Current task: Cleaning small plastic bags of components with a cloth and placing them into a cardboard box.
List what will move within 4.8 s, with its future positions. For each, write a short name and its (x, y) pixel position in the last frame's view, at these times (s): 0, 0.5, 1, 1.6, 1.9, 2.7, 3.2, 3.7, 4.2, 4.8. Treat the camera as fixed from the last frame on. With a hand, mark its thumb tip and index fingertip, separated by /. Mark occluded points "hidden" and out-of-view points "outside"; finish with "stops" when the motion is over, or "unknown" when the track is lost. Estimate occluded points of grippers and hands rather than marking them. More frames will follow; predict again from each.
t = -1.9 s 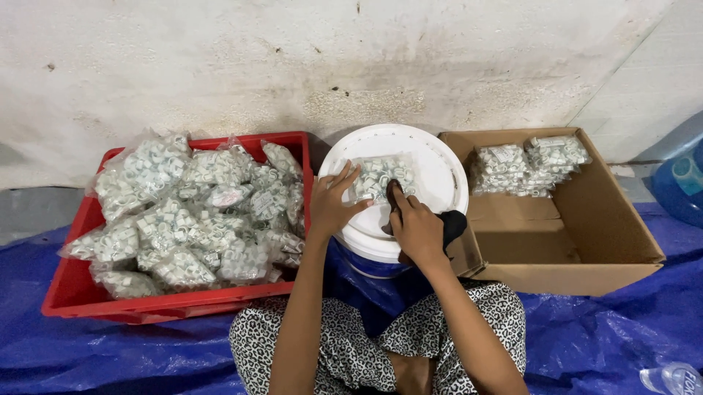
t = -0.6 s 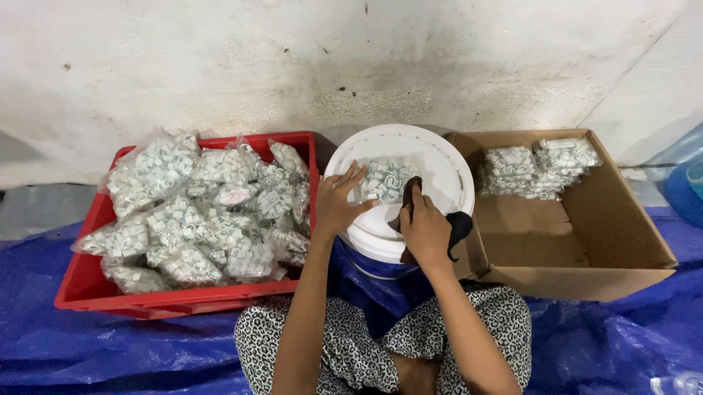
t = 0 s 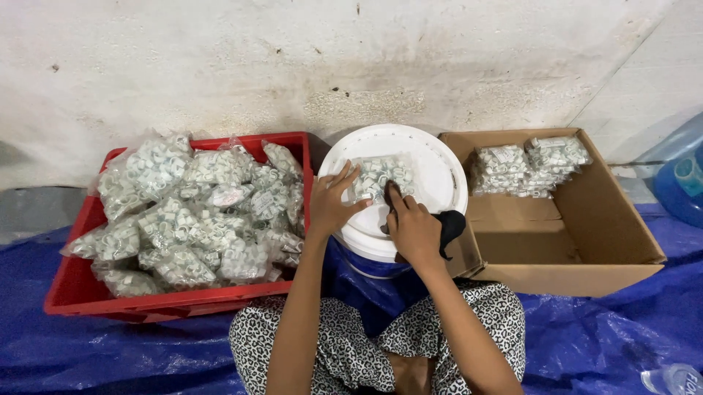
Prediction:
right hand: (393, 211)/(393, 190) (392, 213)/(392, 190) (399, 210)/(406, 186) (393, 211)/(393, 186) (380, 214)/(376, 190) (398, 208)/(399, 184) (400, 206)/(402, 184) stops

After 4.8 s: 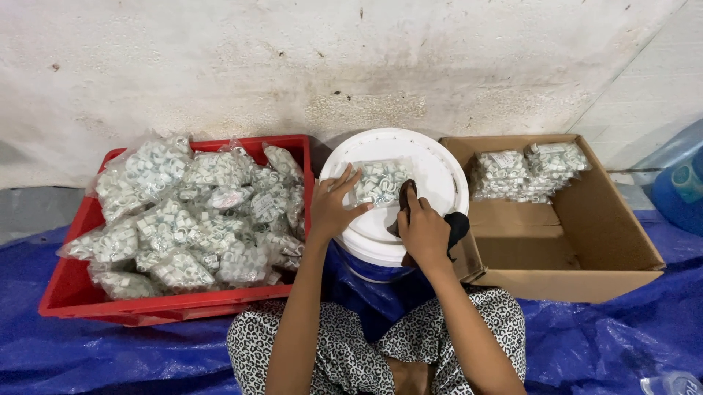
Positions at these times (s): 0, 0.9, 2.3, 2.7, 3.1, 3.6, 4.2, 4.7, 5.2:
dark cloth: (431, 222) (418, 228) (418, 228) (423, 225) stops
right hand: (404, 212)/(409, 190) (374, 219)/(370, 196) (374, 217)/(371, 193) (392, 211)/(395, 188) (394, 210)/(400, 186) stops

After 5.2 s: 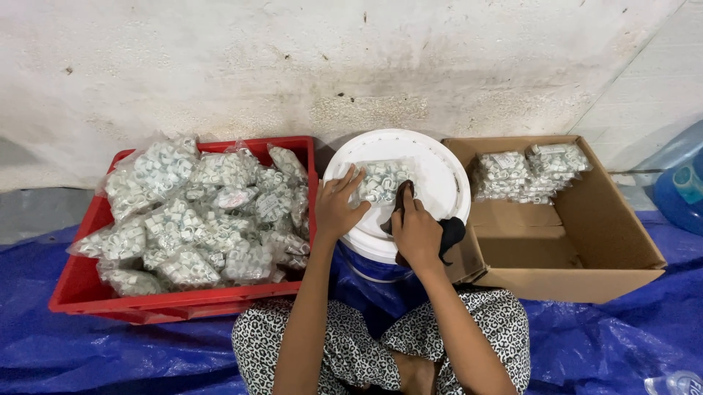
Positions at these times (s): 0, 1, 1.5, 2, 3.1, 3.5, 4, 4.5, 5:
dark cloth: (427, 225) (427, 225) (426, 226) (436, 214) (414, 225) (415, 226) (418, 226) (438, 219) (439, 205)
right hand: (398, 212)/(407, 189) (398, 212)/(403, 188) (399, 210)/(407, 187) (410, 208)/(407, 189) (377, 212)/(374, 190) (375, 213)/(369, 193) (385, 216)/(376, 196) (411, 210)/(408, 188) (420, 188)/(413, 176)

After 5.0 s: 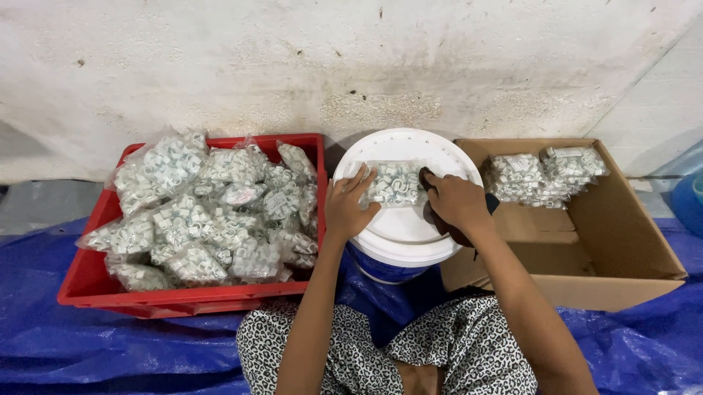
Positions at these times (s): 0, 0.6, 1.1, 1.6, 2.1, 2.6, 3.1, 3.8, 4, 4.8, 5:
dark cloth: (454, 208) (446, 205) (420, 214) (430, 227) (449, 227) (448, 206) (447, 208) (444, 209) (449, 220) (440, 226) (438, 226)
left hand: (375, 206)/(375, 171) (374, 207)/(375, 171) (374, 206)/(375, 171) (375, 207)/(375, 171) (375, 193)/(374, 175) (382, 177)/(382, 162) (414, 208)/(380, 159) (412, 209)/(383, 159) (412, 208)/(384, 159) (406, 210)/(383, 160) (400, 210)/(383, 161)
right hand: (434, 190)/(428, 178) (427, 182)/(420, 170) (392, 196)/(390, 180) (398, 219)/(393, 198) (427, 211)/(419, 196) (430, 176)/(424, 165) (430, 180)/(423, 167) (425, 187)/(419, 176) (431, 204)/(426, 190) (413, 213)/(418, 189) (404, 215)/(398, 196)

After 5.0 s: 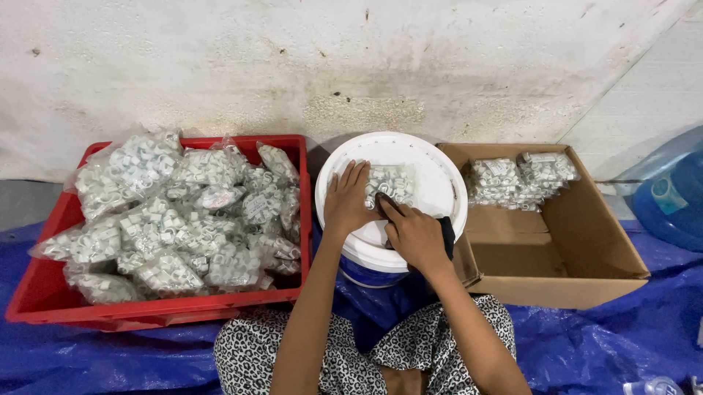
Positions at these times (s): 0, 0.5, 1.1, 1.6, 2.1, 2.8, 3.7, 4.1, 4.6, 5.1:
dark cloth: (423, 232) (423, 233) (427, 223) (432, 207) (438, 214) (442, 203) (446, 212) (447, 210) (443, 210) (438, 217)
left hand: (385, 215)/(368, 166) (385, 214)/(369, 166) (394, 216)/(369, 166) (395, 218)/(369, 167) (396, 216)/(370, 167) (385, 221)/(365, 162) (353, 189)/(353, 184) (359, 189)/(347, 184) (369, 201)/(347, 166) (374, 218)/(356, 170)
right hand: (389, 221)/(384, 202) (388, 221)/(383, 200) (406, 218)/(400, 205) (415, 178)/(408, 167) (420, 205)/(419, 182) (427, 197)/(422, 165) (416, 187)/(410, 175) (411, 184)/(414, 178) (439, 187)/(446, 175) (430, 199)/(421, 179)

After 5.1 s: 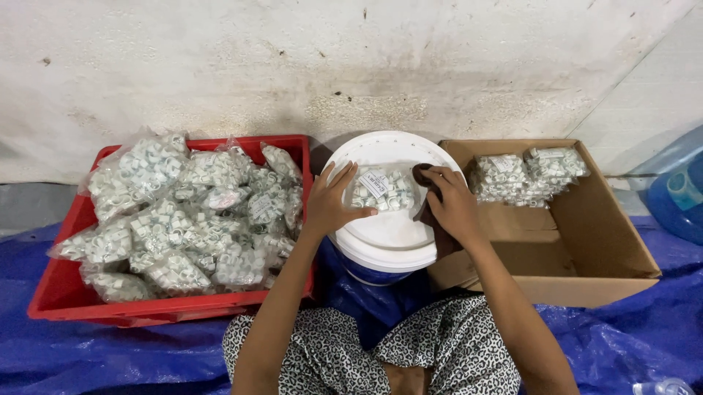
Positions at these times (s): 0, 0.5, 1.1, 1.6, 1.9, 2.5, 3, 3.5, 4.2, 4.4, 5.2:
dark cloth: (440, 213) (440, 214) (440, 217) (438, 211) (440, 220) (421, 232) (416, 235) (419, 232) stops
right hand: (432, 194)/(423, 174) (417, 193)/(405, 173) (414, 195)/(409, 182) (421, 187)/(404, 168) (414, 209)/(403, 190) (387, 223)/(371, 197) (378, 224)/(363, 203) (387, 223)/(372, 199) (375, 216)/(363, 197) (379, 215)/(374, 193) (382, 215)/(390, 189)

